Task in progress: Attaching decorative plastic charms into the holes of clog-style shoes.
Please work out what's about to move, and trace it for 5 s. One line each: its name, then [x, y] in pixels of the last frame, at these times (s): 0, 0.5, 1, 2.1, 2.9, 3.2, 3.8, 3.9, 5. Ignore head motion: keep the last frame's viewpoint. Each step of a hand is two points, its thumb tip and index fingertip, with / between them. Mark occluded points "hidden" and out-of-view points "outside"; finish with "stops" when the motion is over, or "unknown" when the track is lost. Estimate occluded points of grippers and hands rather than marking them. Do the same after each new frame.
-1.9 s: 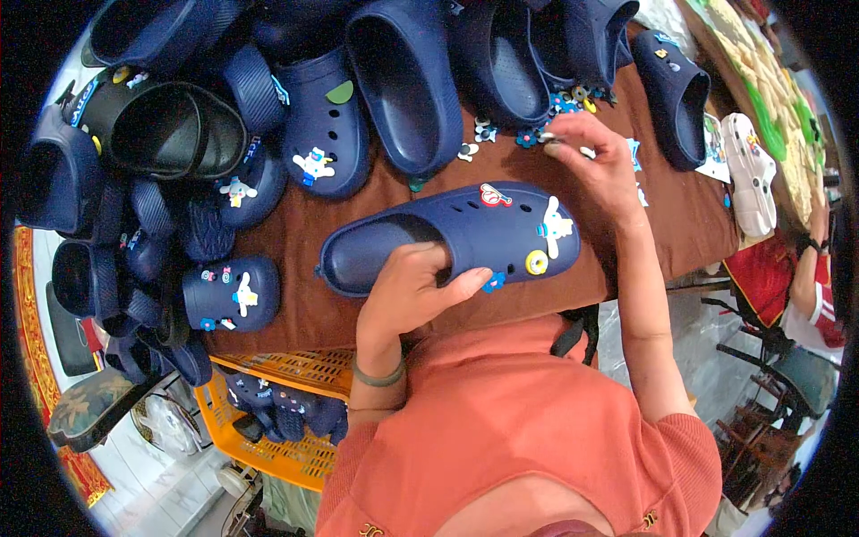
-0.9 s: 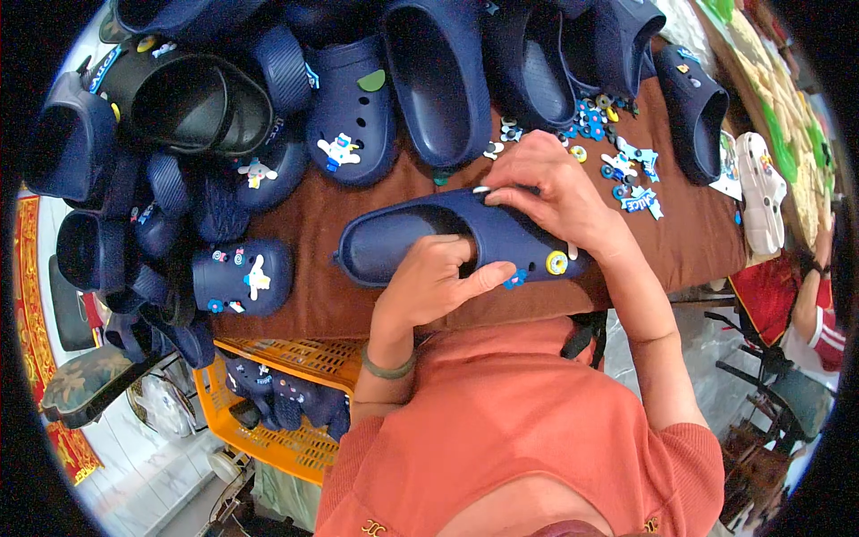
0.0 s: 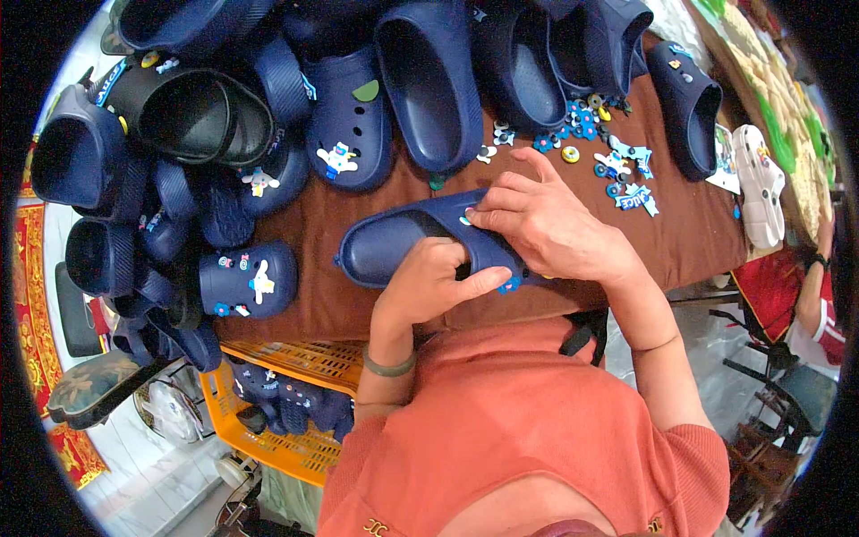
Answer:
navy clog with charms: [456, 231] [462, 234] [452, 237] [543, 201] [688, 138] [673, 66] stops
navy clog with charms: [613, 40] [613, 40] [613, 40] [613, 40] [613, 40] [613, 40] [608, 18] [624, 27] [481, 220]
small white oval charm: [466, 219] [470, 210] [466, 218] [481, 206] hidden hidden hidden hidden hidden
left hand: [501, 277]/[483, 272] [502, 273]/[483, 265] [490, 269]/[465, 268] [485, 300]/[493, 253] [556, 266]/[566, 228] [562, 273]/[566, 248] [559, 260]/[564, 245] [552, 262]/[560, 238] [418, 278]/[416, 261]
right hand: [507, 232]/[480, 218] [493, 226]/[481, 210] [491, 236]/[479, 227] [493, 303]/[513, 219] [706, 160]/[697, 149] [701, 86]/[714, 78] [601, 15]/[587, 22] [621, 11]/[602, 12] [558, 129]/[551, 124]

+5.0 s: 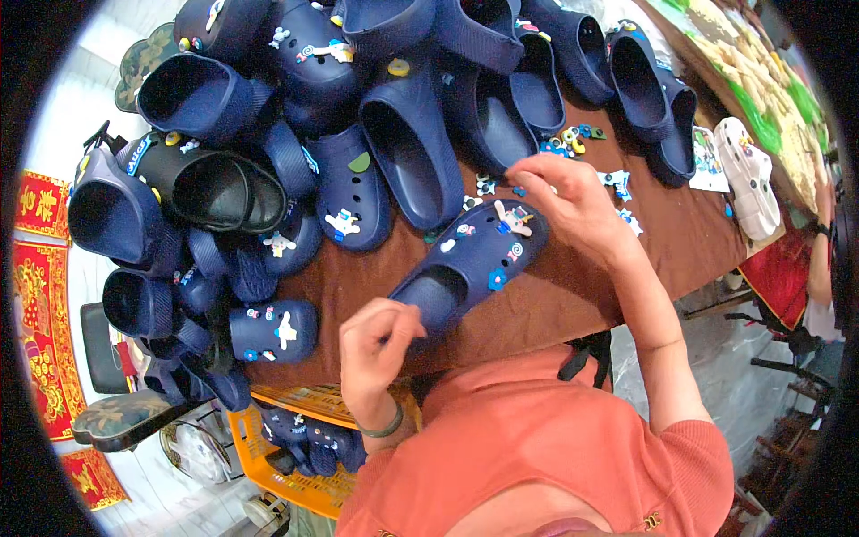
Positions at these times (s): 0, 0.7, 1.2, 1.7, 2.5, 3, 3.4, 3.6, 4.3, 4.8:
navy clog with charms: [467, 266] [492, 282] [491, 288] stops
white heart charm: [447, 246] [489, 260] [490, 255] [489, 262] [502, 264] [499, 264] [495, 265] [494, 263] [498, 268] [500, 268]
swirl lollipop charm: [466, 230] [506, 245] [506, 245] [506, 246] hidden hidden hidden hidden hidden hidden
swirl lollipop charm: [515, 251] [552, 283] [555, 281] [554, 282] [561, 289] [560, 288] [560, 288] [560, 287] [561, 292] [562, 294]
blue flower charm: [497, 279] [530, 303] [531, 300] [530, 303] [540, 308] [538, 307] [538, 309] [537, 306] [539, 312] [540, 314]
white cartoon puppy charm: [514, 219] [563, 255] hidden hidden hidden hidden hidden hidden hidden [577, 271]
left hand: [416, 321]/[413, 307] [534, 312]/[522, 297] [529, 315]/[517, 295] [530, 320]/[517, 295] [537, 322]/[524, 298] [538, 323]/[526, 291] [534, 326]/[522, 297] [539, 320]/[518, 307] [539, 327]/[523, 305] [538, 328]/[514, 319]
right hand: [522, 175]/[518, 171] [511, 265]/[481, 246] [495, 244]/[504, 237] [509, 255]/[491, 239] [517, 262]/[516, 244] [509, 260]/[503, 252] [507, 263]/[511, 251] [504, 254]/[511, 242] [506, 256]/[518, 243] [515, 250]/[526, 238]

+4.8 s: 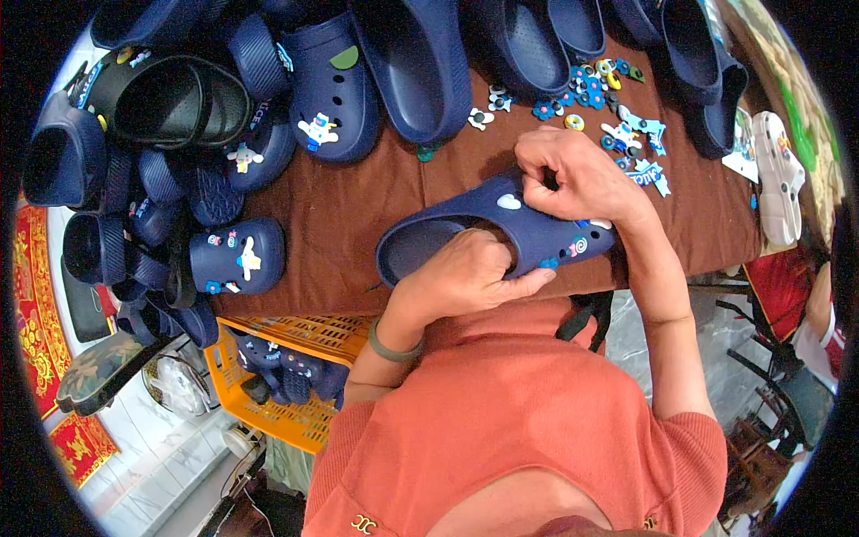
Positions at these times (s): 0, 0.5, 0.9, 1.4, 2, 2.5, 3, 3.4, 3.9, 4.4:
white heart charm: [509, 201] [509, 199] [509, 200] [499, 198] [490, 187] [498, 185] hidden hidden hidden hidden
left hand: [544, 280]/[516, 263] [548, 277]/[527, 251] [542, 278]/[524, 254] [545, 277]/[528, 245] [548, 264]/[519, 252] [549, 270]/[513, 254] [551, 275]/[545, 238] [550, 274]/[543, 237] [547, 267]/[529, 237] [554, 269]/[530, 242]
right hand: [530, 182]/[546, 171] [536, 204]/[516, 171] [538, 207]/[503, 181] [508, 202]/[493, 182] [480, 177]/[494, 173] [487, 176]/[490, 168] [563, 127]/[547, 116] [542, 206]/[517, 165] [531, 183]/[548, 168] [527, 183]/[548, 175]

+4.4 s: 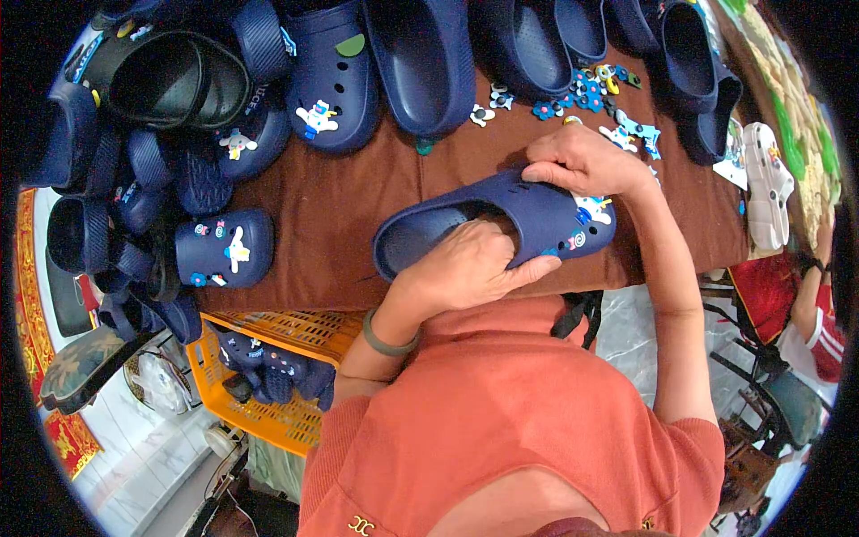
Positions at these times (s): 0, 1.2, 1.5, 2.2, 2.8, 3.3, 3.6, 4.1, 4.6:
navy clog with charms: [497, 223] [499, 226] [500, 227] [470, 181] [463, 182] stops
swirl lollipop charm: [576, 240] [574, 250] [572, 251] [534, 172] [537, 175] [536, 177] hidden hidden hidden
blue flower charm: [550, 252] hidden hidden [510, 197] [516, 204] stops
white cartoon puppy charm: [592, 208] [592, 222] [588, 216] [534, 132] stops
left hand: [552, 266]/[526, 239] [545, 271]/[520, 248] [541, 272]/[504, 259] [509, 201]/[484, 210] [503, 195]/[472, 227] [506, 197]/[482, 221] [511, 200]/[485, 220] [517, 202]/[489, 220] [511, 199]/[485, 213]
right hand: [526, 181]/[546, 174] [536, 182]/[556, 185] [523, 162]/[545, 165] [600, 78]/[569, 78] [599, 109]/[572, 111] [545, 200]/[524, 150] [532, 206]/[534, 166] [528, 212]/[533, 173] [543, 194]/[572, 182]

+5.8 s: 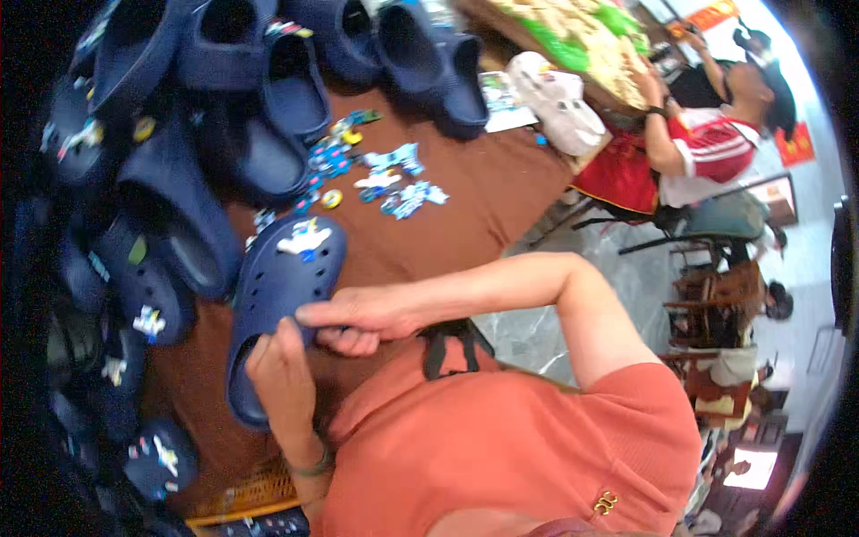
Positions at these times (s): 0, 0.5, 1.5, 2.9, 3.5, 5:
white cartoon puppy charm: [305, 239] [300, 236] [319, 241] [334, 236] hidden [327, 236]
left hand: [284, 324]/[292, 340] [266, 315]/[280, 336] [310, 308]/[312, 313] [328, 306]/[318, 303] stops
right hand: [298, 307]/[339, 332] [309, 307]/[342, 347] [322, 307]/[347, 338] [347, 248]/[337, 211] [321, 215]/[332, 197] [351, 244]/[325, 221]

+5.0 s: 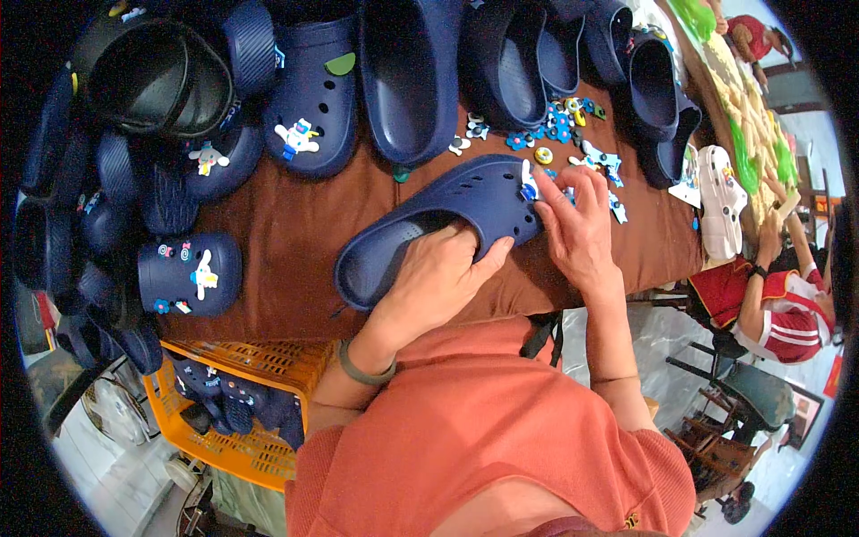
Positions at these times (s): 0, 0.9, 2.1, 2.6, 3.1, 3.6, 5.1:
small blue charm: hidden hidden hidden hidden [553, 190] [563, 186] [519, 202]
left hand: [508, 243]/[486, 238] [512, 245]/[483, 248] [504, 255]/[474, 260] [501, 244]/[474, 244] [483, 232]/[468, 233] [491, 233]/[474, 233] [470, 219]/[462, 243]
right hand: [541, 204]/[540, 170] [545, 225]/[537, 189] [527, 194]/[523, 158] [554, 167]/[547, 160] [551, 198]/[562, 184] [555, 192]/[565, 173] [523, 200]/[532, 195]

